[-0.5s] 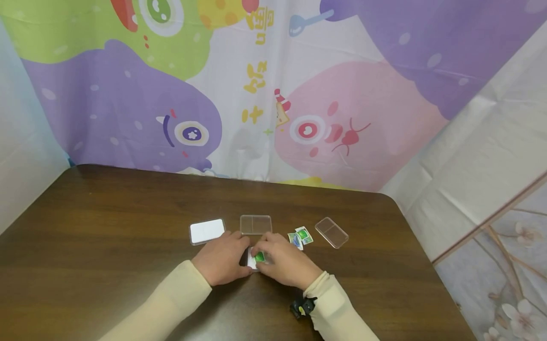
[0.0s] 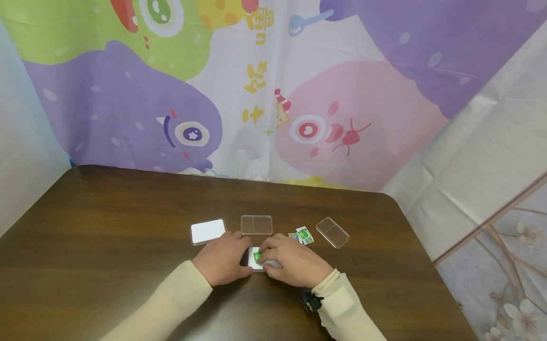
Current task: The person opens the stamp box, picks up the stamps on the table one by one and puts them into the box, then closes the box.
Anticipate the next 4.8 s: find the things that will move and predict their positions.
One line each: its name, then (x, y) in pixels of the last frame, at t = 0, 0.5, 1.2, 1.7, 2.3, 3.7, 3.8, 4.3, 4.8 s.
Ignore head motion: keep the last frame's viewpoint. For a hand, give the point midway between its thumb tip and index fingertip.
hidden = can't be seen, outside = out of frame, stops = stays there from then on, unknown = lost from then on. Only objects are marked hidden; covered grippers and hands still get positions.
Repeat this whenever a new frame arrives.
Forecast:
right hand: (260, 260) (256, 263) (258, 254) (293, 233) (297, 233) (302, 242) stops

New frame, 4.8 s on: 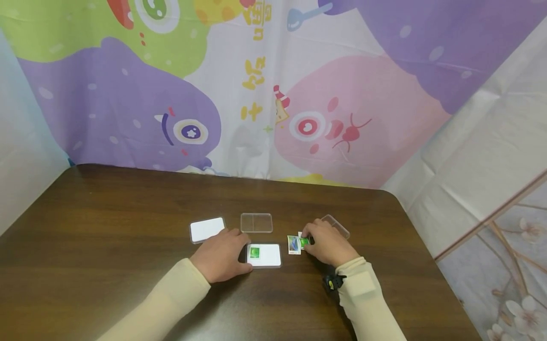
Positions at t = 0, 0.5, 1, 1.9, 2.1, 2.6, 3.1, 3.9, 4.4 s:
green stamp: (305, 242) (305, 243) (304, 246) (294, 235) (293, 236) (295, 237) (296, 238) (290, 240) (275, 253)
right hand: (299, 240) (301, 241) (302, 246) (290, 234) (289, 234) (291, 232) (292, 231) (286, 235) (270, 246)

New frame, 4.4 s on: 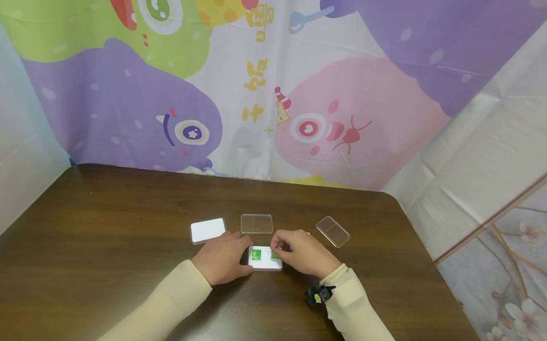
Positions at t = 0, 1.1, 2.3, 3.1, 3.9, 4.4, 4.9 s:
white stamp box base: (265, 258) (265, 258) (265, 258) (265, 258) (265, 258) (272, 262) (278, 260)
right hand: (271, 247) (270, 250) (271, 251) (269, 251) (269, 255) (276, 258) (283, 251)

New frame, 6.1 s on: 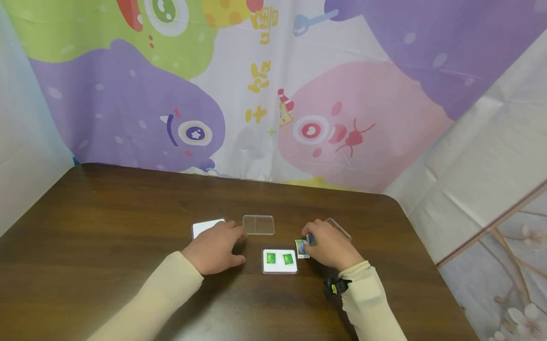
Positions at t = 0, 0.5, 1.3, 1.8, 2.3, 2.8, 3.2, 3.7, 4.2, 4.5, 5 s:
white stamp box base: (279, 261) (279, 261) (279, 261) (279, 261) (281, 262) (282, 262) (290, 260) stops
white stamp box base: (209, 230) (211, 231) (218, 238) (240, 254) (245, 258) (245, 257) (254, 257) stops
blue picture stamp: (303, 249) (303, 247) (303, 248) (304, 249) (302, 247) (302, 248) (304, 241) (305, 236) (307, 234) stops
left hand: (242, 245) (217, 228) (219, 237) (239, 251) (242, 251) (235, 252) (243, 253) stops

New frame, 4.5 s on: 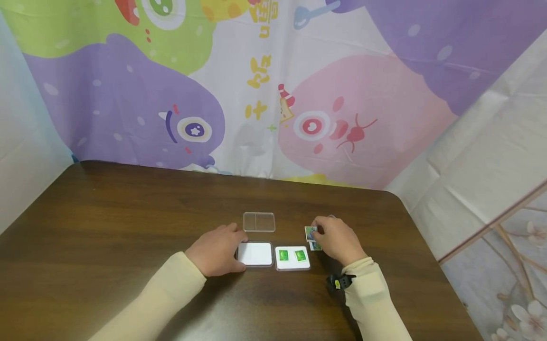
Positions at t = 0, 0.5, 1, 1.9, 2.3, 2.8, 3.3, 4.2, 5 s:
blue picture stamp: (311, 233) (312, 232) (313, 229) (312, 230) (310, 230) (290, 232) (271, 233) (253, 252) (250, 251)
right hand: (307, 230) (307, 229) (307, 226) (308, 225) (306, 224) (288, 227) (270, 229) (251, 242) (256, 240)

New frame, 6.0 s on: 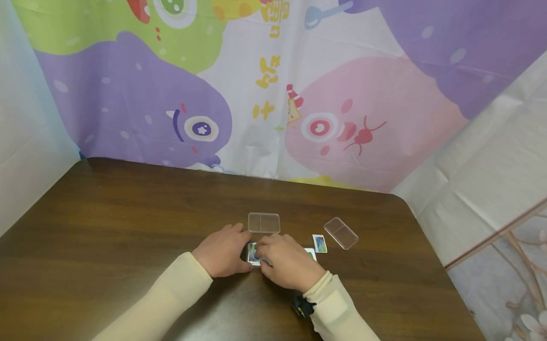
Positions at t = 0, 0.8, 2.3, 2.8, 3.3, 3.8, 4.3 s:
right hand: (257, 256) (257, 253) (298, 260) (315, 234) stops

